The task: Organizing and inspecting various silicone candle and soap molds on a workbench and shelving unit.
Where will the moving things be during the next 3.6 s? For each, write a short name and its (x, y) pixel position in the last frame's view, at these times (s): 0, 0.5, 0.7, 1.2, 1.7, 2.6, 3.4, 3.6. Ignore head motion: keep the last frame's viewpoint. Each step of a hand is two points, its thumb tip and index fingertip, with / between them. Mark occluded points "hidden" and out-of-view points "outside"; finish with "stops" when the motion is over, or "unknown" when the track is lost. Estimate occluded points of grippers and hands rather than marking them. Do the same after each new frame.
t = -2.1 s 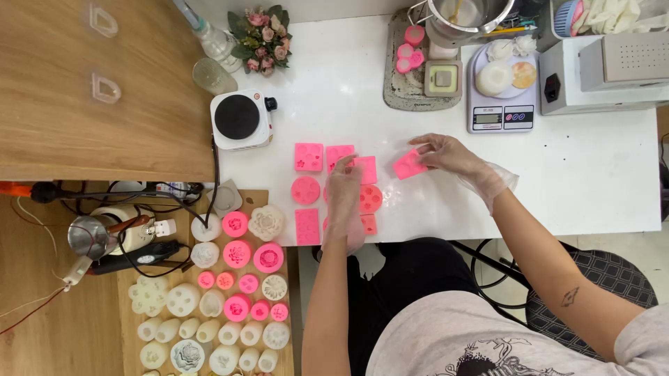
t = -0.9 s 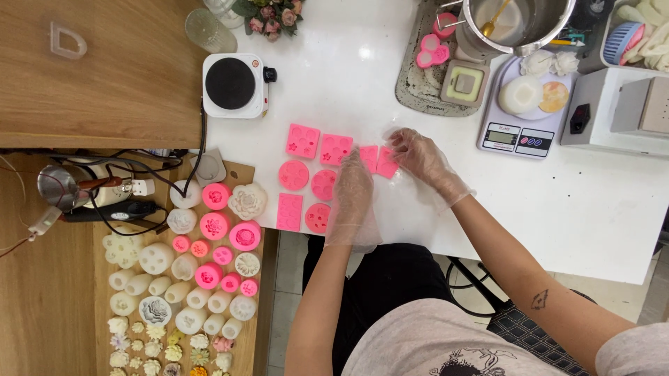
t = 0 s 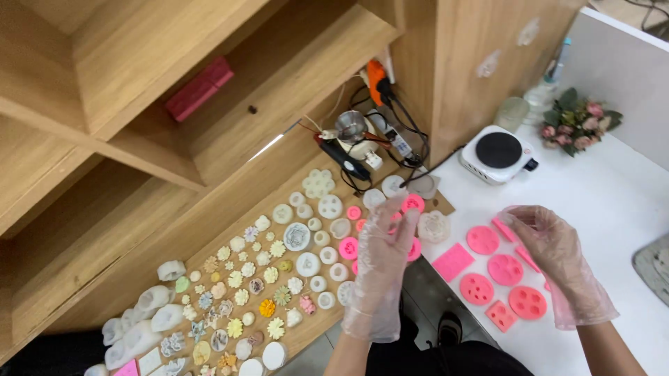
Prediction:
small pink trapezoid mold: hidden hidden hidden hidden (221, 117) (547, 311) (561, 327) (566, 325)
small pink trapezoid mold: hidden hidden hidden hidden (252, 95) (595, 354) (578, 344) (581, 344)
left hand: (410, 220)/(402, 196) (202, 107)/(209, 96) (204, 104)/(192, 96) (256, 127)/(246, 103) (219, 99)/(233, 94) (550, 300)/(554, 293) (570, 310)/(569, 311) (573, 313)/(576, 311)
right hand: (509, 221)/(511, 216) (243, 98)/(238, 72) (238, 57)/(236, 42) (279, 69)/(268, 44) (243, 82)/(243, 64) (614, 357)/(622, 351) (594, 350)/(612, 350) (597, 350)/(639, 356)

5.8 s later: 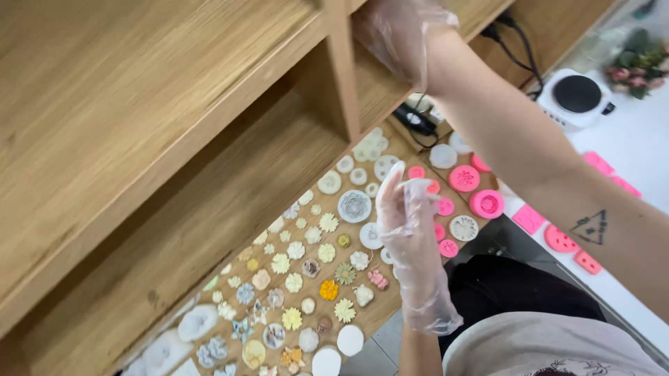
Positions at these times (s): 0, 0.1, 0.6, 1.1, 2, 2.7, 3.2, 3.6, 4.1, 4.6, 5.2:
left hand: (421, 191)/(400, 168) (425, 203)/(411, 184) (504, 220)/(508, 218) outside outside outside outside outside outside outside outside

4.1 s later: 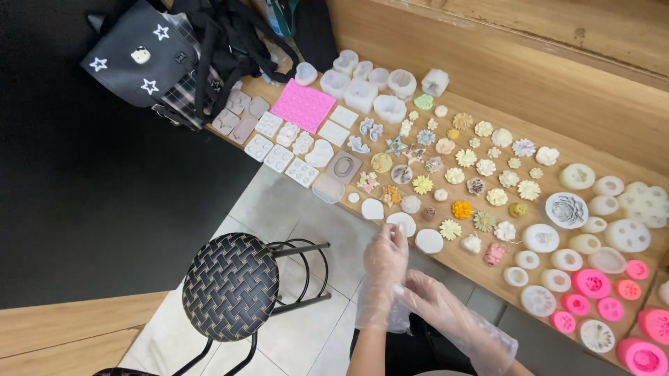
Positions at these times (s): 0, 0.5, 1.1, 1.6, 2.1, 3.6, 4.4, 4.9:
gray rectangular mold: (244, 128) (244, 128) (244, 128) (244, 128) (241, 131) (341, 164) (533, 326) (647, 305)
gray oval ring mold: (343, 167) (343, 167) (343, 167) (343, 167) (346, 162) (413, 186) outside outside
left hand: (400, 227)/(396, 231) (331, 176)/(332, 184) (220, 138)/(232, 152) (244, 128)/(244, 142) (234, 137)/(229, 145) (326, 166)/(321, 168) (514, 312)/(502, 303) (619, 299)/(604, 288)
right hand: (401, 290)/(396, 287) (326, 223)/(325, 229) (264, 189)/(271, 196) (335, 151)/(338, 159) (346, 163)/(360, 168) (413, 189)/(424, 187) outside outside

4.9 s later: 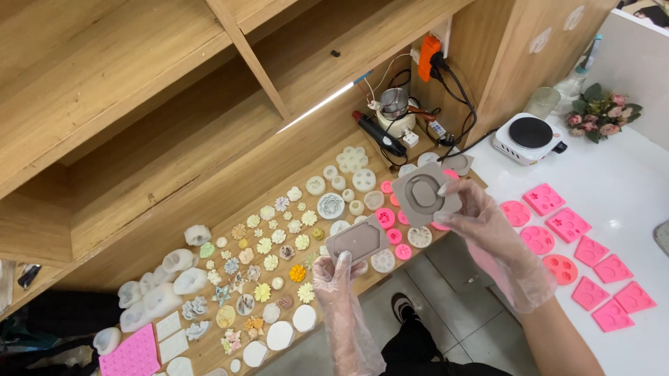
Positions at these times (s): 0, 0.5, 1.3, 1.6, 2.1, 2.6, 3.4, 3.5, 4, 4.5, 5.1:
gray rectangular mold: (356, 241) (352, 191) (335, 212) (336, 191) (363, 165) (420, 31) outside outside hidden hidden hidden
gray oval ring mold: (425, 193) (339, 62) (270, 66) (273, 56) (272, 58) (272, 58) (272, 58) (272, 58) hidden hidden hidden
left hand: (344, 256)/(339, 257) (337, 205)/(333, 206) (325, 226)/(323, 232) (326, 205)/(322, 211) (353, 178)/(346, 183) (360, 158)/(362, 159) (366, 213)/(368, 215) (365, 220)/(366, 221) (280, 346)/(283, 344) outside outside
right hand: (441, 220)/(446, 195) (353, 74)/(355, 48) (270, 70)/(265, 32) (276, 63)/(279, 29) (379, 153)/(368, 140) (449, 29)/(448, 22) (446, 30)/(454, 5) (439, 55)/(446, 33) (309, 243)/(304, 232) outside outside

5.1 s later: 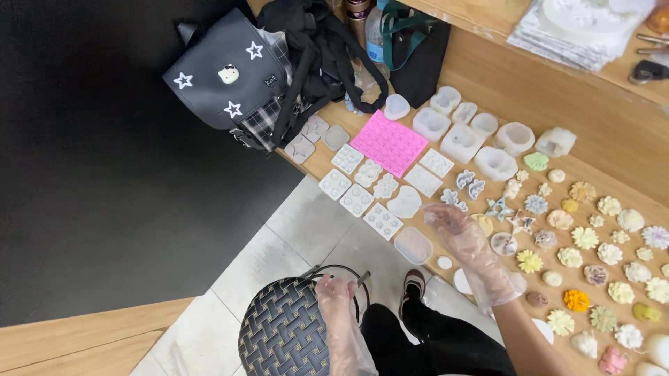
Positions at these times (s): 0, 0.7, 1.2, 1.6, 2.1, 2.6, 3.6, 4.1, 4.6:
gray star mold: (299, 148) (299, 148) (299, 142) (309, 137) (325, 136) (327, 139) (447, 162) outside outside
left hand: (342, 276)/(332, 273) (297, 153)/(281, 161) (303, 149)/(297, 162) (306, 147)/(298, 150) (325, 138)/(320, 144) (323, 142)/(321, 147) (428, 168)/(427, 164) outside outside
right hand: (433, 222)/(428, 213) (405, 183)/(404, 176) (373, 152)/(377, 150) (350, 134)/(355, 132) (344, 134)/(355, 127) (336, 122)/(346, 117) (462, 175)/(473, 158) outside outside

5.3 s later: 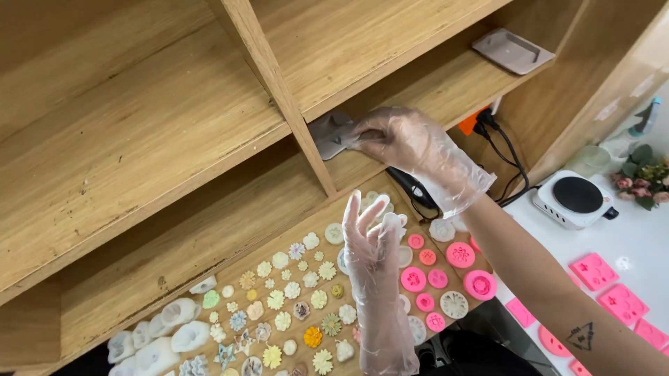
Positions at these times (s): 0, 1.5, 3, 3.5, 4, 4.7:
left hand: (393, 222)/(354, 195) outside outside outside outside outside
right hand: (356, 148)/(356, 133) (348, 245)/(358, 238) outside outside outside outside

